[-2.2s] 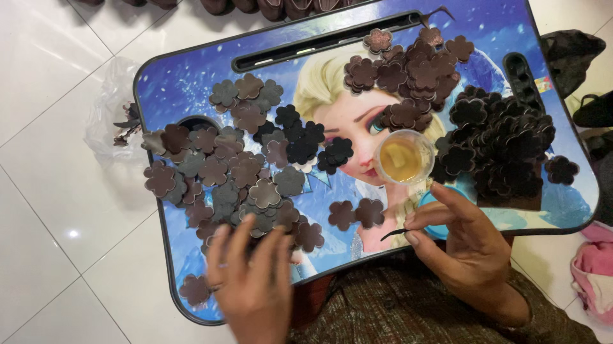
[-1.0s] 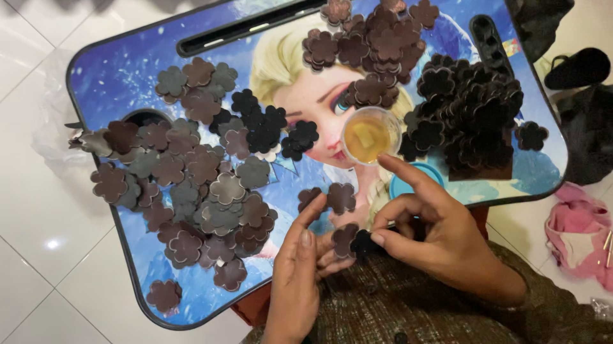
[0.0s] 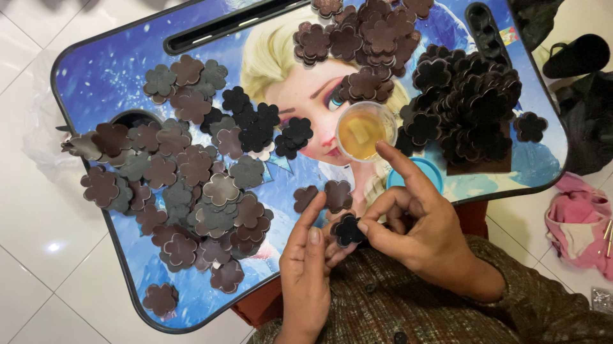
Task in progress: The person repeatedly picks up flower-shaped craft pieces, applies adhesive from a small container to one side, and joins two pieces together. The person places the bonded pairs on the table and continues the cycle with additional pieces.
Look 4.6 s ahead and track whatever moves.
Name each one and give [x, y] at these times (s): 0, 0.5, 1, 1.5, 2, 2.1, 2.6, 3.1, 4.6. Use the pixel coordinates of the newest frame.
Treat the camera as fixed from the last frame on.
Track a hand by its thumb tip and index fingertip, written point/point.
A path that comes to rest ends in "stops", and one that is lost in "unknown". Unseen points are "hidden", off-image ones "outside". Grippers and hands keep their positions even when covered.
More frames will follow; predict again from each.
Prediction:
left hand: [314, 229]/[321, 196] [343, 236]/[317, 197] [343, 234]/[308, 193] [345, 236]/[299, 193] [348, 237]/[298, 191] [350, 238]/[298, 192] [342, 236]/[299, 193] [340, 232]/[295, 191] [346, 240]/[312, 201]
right hand: [365, 230]/[385, 146] [362, 231]/[379, 151] [360, 237]/[375, 155] [364, 233]/[378, 153] [366, 233]/[378, 151] [364, 232]/[378, 151] [364, 229]/[380, 147] [378, 219]/[395, 142] [442, 173]/[508, 95]

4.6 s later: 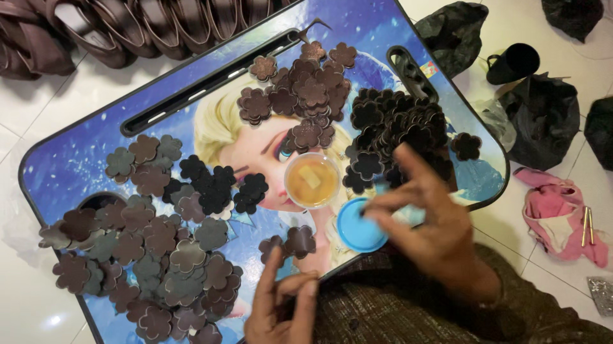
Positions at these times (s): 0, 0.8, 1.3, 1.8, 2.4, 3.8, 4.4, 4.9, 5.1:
black flower cutout with white back: [254, 187] [254, 187] [253, 186] [261, 220] [276, 241] [304, 253] [303, 253] [318, 269] [321, 278]
left hand: [311, 286]/[274, 253] [232, 277]/[218, 268] [235, 223]/[224, 208] [260, 228]/[225, 196] [264, 257]/[246, 235] [272, 274]/[245, 241] [270, 274]/[239, 241] [282, 282]/[261, 243] [288, 288]/[269, 247]
right hand: [372, 217]/[405, 145] [348, 200]/[330, 181] [296, 233]/[298, 182] [295, 238]/[294, 181] [286, 238]/[291, 187] [312, 276]/[278, 270] [309, 278]/[276, 271] [313, 282]/[304, 271] [313, 295]/[306, 276]

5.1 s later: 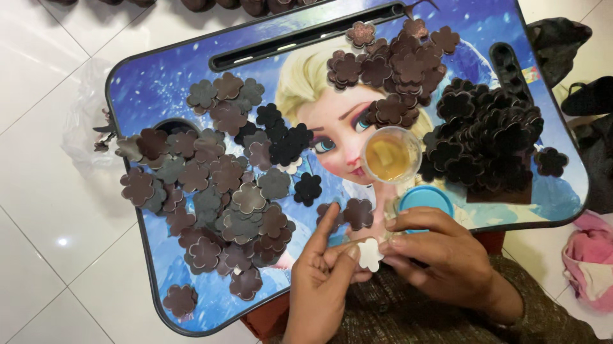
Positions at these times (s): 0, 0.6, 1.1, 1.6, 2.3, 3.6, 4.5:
black flower cutout with white back: [370, 254] [407, 217] [396, 226] [382, 252] [372, 283] [353, 274] [362, 272]
brown flower cutout: [249, 197] [249, 197] [248, 198] [303, 234] [341, 230] [338, 249] [273, 224]
left hand: [354, 249]/[335, 209] [339, 221]/[331, 202] [252, 206]/[237, 197] [284, 237]/[280, 228] [338, 252]/[310, 212] [327, 261]/[323, 228] [275, 239]/[274, 226]
right hand: [384, 260]/[395, 237] [429, 227]/[455, 181] [417, 231]/[438, 190] [404, 255]/[417, 211] [388, 283]/[401, 246] [372, 273]/[368, 217] [383, 272]/[385, 211]

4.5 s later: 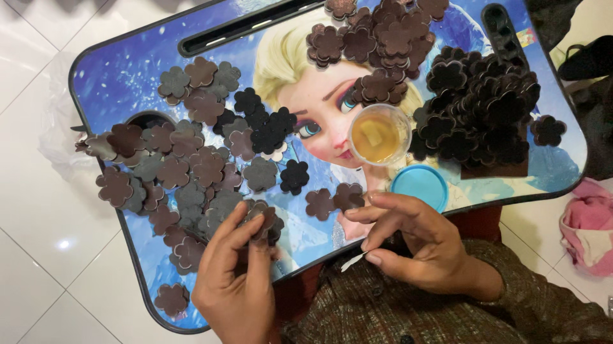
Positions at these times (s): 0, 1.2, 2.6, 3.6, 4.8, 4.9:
black flower cutout with white back: [352, 261] [391, 224] [377, 239] [369, 236] [383, 245] [387, 250]
brown flower cutout: [259, 216] [350, 230] hidden hidden hidden hidden
left hand: [259, 233]/[257, 219] [334, 234]/[329, 204] [348, 232]/[340, 195] [367, 244]/[325, 193] [377, 259]/[331, 203] [384, 264]/[335, 207]
right hand: [375, 259]/[373, 196] [416, 227]/[426, 161] [393, 241]/[390, 174] [385, 240]/[388, 171] [400, 252]/[396, 186] [405, 257]/[399, 192]

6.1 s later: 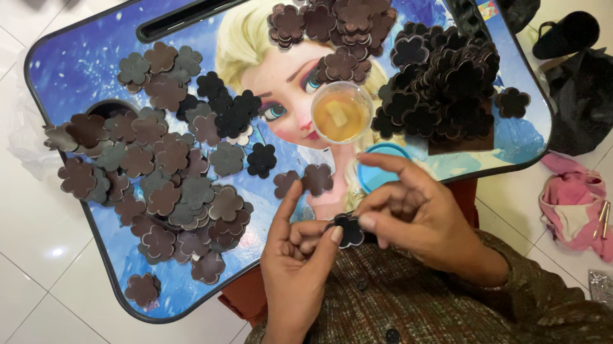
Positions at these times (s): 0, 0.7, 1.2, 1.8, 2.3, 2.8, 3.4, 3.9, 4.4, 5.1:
black flower cutout with white back: [348, 229] [355, 225] [363, 222] hidden hidden hidden hidden hidden hidden hidden
small black flower cutout: [262, 160] [262, 160] [262, 160] [262, 160] [262, 156] [265, 165] [258, 177] stops
black flower cutout with white back: hidden hidden hidden hidden hidden hidden hidden [287, 191] [296, 186] [318, 200]
left hand: [335, 235]/[296, 188] [357, 236]/[311, 184] [359, 236]/[316, 184] [182, 221]/[166, 209] [254, 171]/[239, 153] [267, 163]/[246, 145] [240, 168]/[234, 152] [277, 195]/[254, 166] [287, 197]/[257, 164] [308, 214]/[276, 172]
right hand: [369, 222]/[362, 159] [368, 236]/[363, 163] [380, 229]/[376, 163] [485, 136]/[551, 70] [391, 146]/[397, 115] [319, 158]/[332, 99] [319, 151]/[334, 101] [326, 152]/[345, 100] [339, 190]/[356, 137] [353, 210]/[323, 197]

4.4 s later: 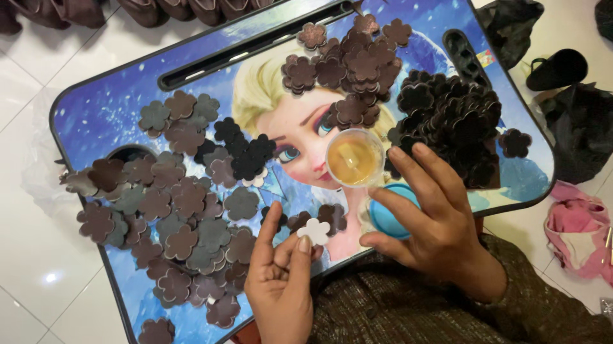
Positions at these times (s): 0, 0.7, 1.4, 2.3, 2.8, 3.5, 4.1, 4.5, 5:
black flower cutout with white back: [314, 231] [337, 246] [336, 243] [358, 263] [348, 260] [355, 261] [370, 245] [375, 257] [362, 259]
brown flower cutout: hidden hidden hidden hidden hidden hidden [248, 253] [340, 257] [347, 250]
left hand: [305, 243]/[275, 209] [328, 262]/[294, 218] [326, 259]/[292, 217] [250, 261]/[237, 252] [239, 260]/[221, 242] [230, 252]/[198, 233] [231, 261]/[222, 241] [314, 257]/[322, 234] [338, 260]/[335, 233]
right hand: [360, 241]/[375, 190] [374, 260]/[346, 250] [370, 268]/[347, 257] [379, 265]/[384, 216] [369, 262]/[371, 215] [377, 263]/[381, 213] [392, 248]/[401, 187] [392, 257]/[394, 187] [383, 261]/[377, 198]

